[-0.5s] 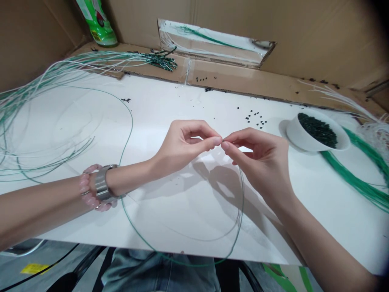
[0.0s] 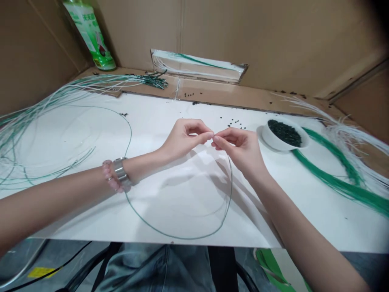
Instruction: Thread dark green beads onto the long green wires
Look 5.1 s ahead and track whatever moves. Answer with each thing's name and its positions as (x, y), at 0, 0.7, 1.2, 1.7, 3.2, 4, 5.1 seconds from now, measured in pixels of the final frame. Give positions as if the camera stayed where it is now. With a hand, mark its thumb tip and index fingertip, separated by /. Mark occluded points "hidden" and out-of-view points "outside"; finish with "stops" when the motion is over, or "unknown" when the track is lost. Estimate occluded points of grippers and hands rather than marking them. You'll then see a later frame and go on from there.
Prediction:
long green and white wire pair: (152, 228) (167, 206) (170, 211) (168, 213) hidden hidden hidden
dark green bead: hidden (232, 121) (254, 63) (269, 67) hidden hidden hidden
left hand: (215, 133)/(213, 137) (230, 126)/(229, 130) (248, 69)/(252, 72) (255, 74)/(267, 72) unknown
right hand: (213, 138)/(214, 140) (261, 112)/(258, 114) (241, 126)/(243, 129) (231, 133)/(232, 136) unknown

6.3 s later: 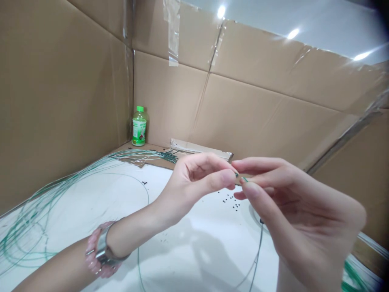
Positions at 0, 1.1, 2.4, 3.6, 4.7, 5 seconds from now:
long green and white wire pair: (140, 274) (150, 281) (156, 284) (153, 281) (152, 289) outside
dark green bead: (236, 174) (238, 173) (236, 172) (233, 169) (228, 162) (228, 163)
left hand: (238, 176)/(238, 183) (242, 174)/(240, 181) (238, 170)/(241, 178) (232, 170)/(238, 175) (229, 166)/(233, 164) (229, 165)/(231, 168)
right hand: (244, 188)/(244, 201) (248, 178)/(247, 190) (240, 182)/(243, 186) (233, 181)/(235, 184) (230, 172)/(231, 175) (229, 173)/(229, 174)

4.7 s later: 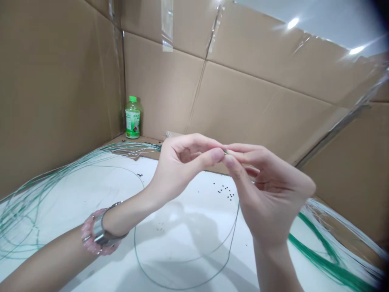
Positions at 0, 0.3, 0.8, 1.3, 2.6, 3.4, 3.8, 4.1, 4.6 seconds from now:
long green and white wire pair: (146, 274) (140, 277) (142, 278) (141, 280) (144, 276) outside outside (201, 283) (215, 262)
dark green bead: (224, 151) (224, 151) (222, 154) (221, 150) (223, 158) (223, 164) (245, 169) (260, 173) (281, 164)
left hand: (225, 155)/(228, 153) (225, 153)/(226, 156) (223, 156)/(228, 158) (223, 152)/(224, 157) (222, 160)/(228, 164) (224, 162)/(218, 171) (241, 162)/(231, 169) (273, 166)/(250, 164) (218, 196)/(218, 191)
right hand: (225, 161)/(226, 163) (225, 162)/(225, 162) (227, 157)/(226, 159) (230, 158)/(231, 155) (230, 168)/(227, 167) (222, 168)/(223, 172) (239, 178)/(244, 186) (252, 167)/(256, 170) (280, 150)/(276, 157)

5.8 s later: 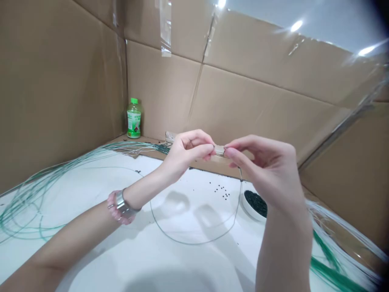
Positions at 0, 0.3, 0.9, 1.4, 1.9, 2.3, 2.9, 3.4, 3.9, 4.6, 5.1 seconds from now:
long green and white wire pair: (167, 236) (151, 232) (145, 249) (146, 247) (143, 245) (147, 247) (146, 246) (141, 250) (133, 254) (134, 247) (133, 245)
dark green bead: (214, 147) (212, 145) (194, 119) (196, 123) (215, 144) (214, 143) (208, 138) (202, 136) (201, 137) (208, 144) (212, 149)
left hand: (215, 148)/(212, 148) (212, 145)/(214, 143) (195, 122)/(198, 122) (195, 124)/(199, 124) (216, 146)/(217, 144) (215, 146)/(213, 144) (209, 142)/(207, 138) (204, 140)/(202, 136) (203, 141)/(200, 137) (209, 145)/(210, 143) (213, 151)/(217, 147)
right hand: (228, 151)/(225, 153) (225, 153)/(223, 153) (183, 182)/(181, 190) (180, 180)/(179, 188) (218, 151)/(218, 159) (216, 152)/(217, 163) (214, 151)/(214, 162) (208, 152)/(207, 161) (210, 151)/(206, 162) (225, 149)/(224, 154) (219, 156)/(217, 158)

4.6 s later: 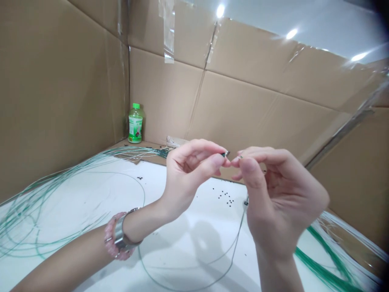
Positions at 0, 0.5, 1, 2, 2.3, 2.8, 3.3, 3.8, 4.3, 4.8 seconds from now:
long green and white wire pair: (151, 277) (150, 276) (150, 276) (153, 275) (151, 275) (150, 277) (153, 276) (148, 282) (161, 281) (234, 281)
dark green bead: (223, 155) (228, 161) (231, 163) (232, 156) (229, 154) (232, 158) (232, 161) (227, 157) (240, 180) (284, 172)
left hand: (224, 157)/(226, 155) (229, 163)/(235, 160) (231, 164)/(239, 161) (235, 160)/(236, 160) (234, 157)/(233, 159) (231, 158)/(234, 161) (229, 161)/(233, 163) (224, 159)/(223, 164) (229, 163)/(225, 167) (223, 194)/(219, 191)
right hand: (240, 160)/(242, 167) (235, 168)/(235, 171) (233, 171)/(236, 173) (238, 159)/(238, 163) (234, 164)/(237, 162) (234, 171)/(235, 163) (239, 170)/(240, 169) (233, 164)/(237, 154) (232, 166)/(229, 168) (279, 152)/(282, 166)

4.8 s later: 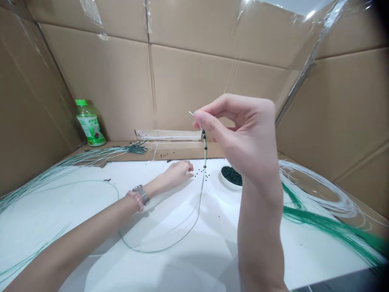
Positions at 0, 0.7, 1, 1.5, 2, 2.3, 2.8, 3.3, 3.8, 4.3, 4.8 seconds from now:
long green and white wire pair: (137, 251) (125, 258) (84, 262) (56, 265) (65, 261) (60, 266) (62, 265) (55, 266) (61, 263) (72, 262) (68, 271)
dark green bead: (204, 133) (204, 129) (183, 134) hidden hidden hidden hidden hidden hidden hidden hidden
dark green bead: hidden (197, 170) (169, 126) (146, 127) (154, 129) (152, 128) (151, 129) (154, 129) (156, 132) (164, 138) (160, 135)
left hand: (196, 172)/(193, 170) (202, 167)/(199, 168) (169, 127)/(174, 130) (147, 123)/(151, 122) (156, 130)/(156, 127) (154, 128)/(154, 126) (155, 130)/(154, 128) (158, 130)/(158, 131) (158, 132)/(158, 135) (161, 139)/(169, 141) (161, 136)/(167, 140)
right hand: (196, 113)/(199, 127) (198, 111)/(198, 121) (178, 120)/(176, 125) (167, 141)/(155, 139) (169, 142)/(156, 138) (170, 143)/(156, 140) (170, 143)/(157, 142) (167, 141)/(151, 137) (170, 143)/(153, 139) (175, 143)/(169, 150) (169, 140)/(159, 125)

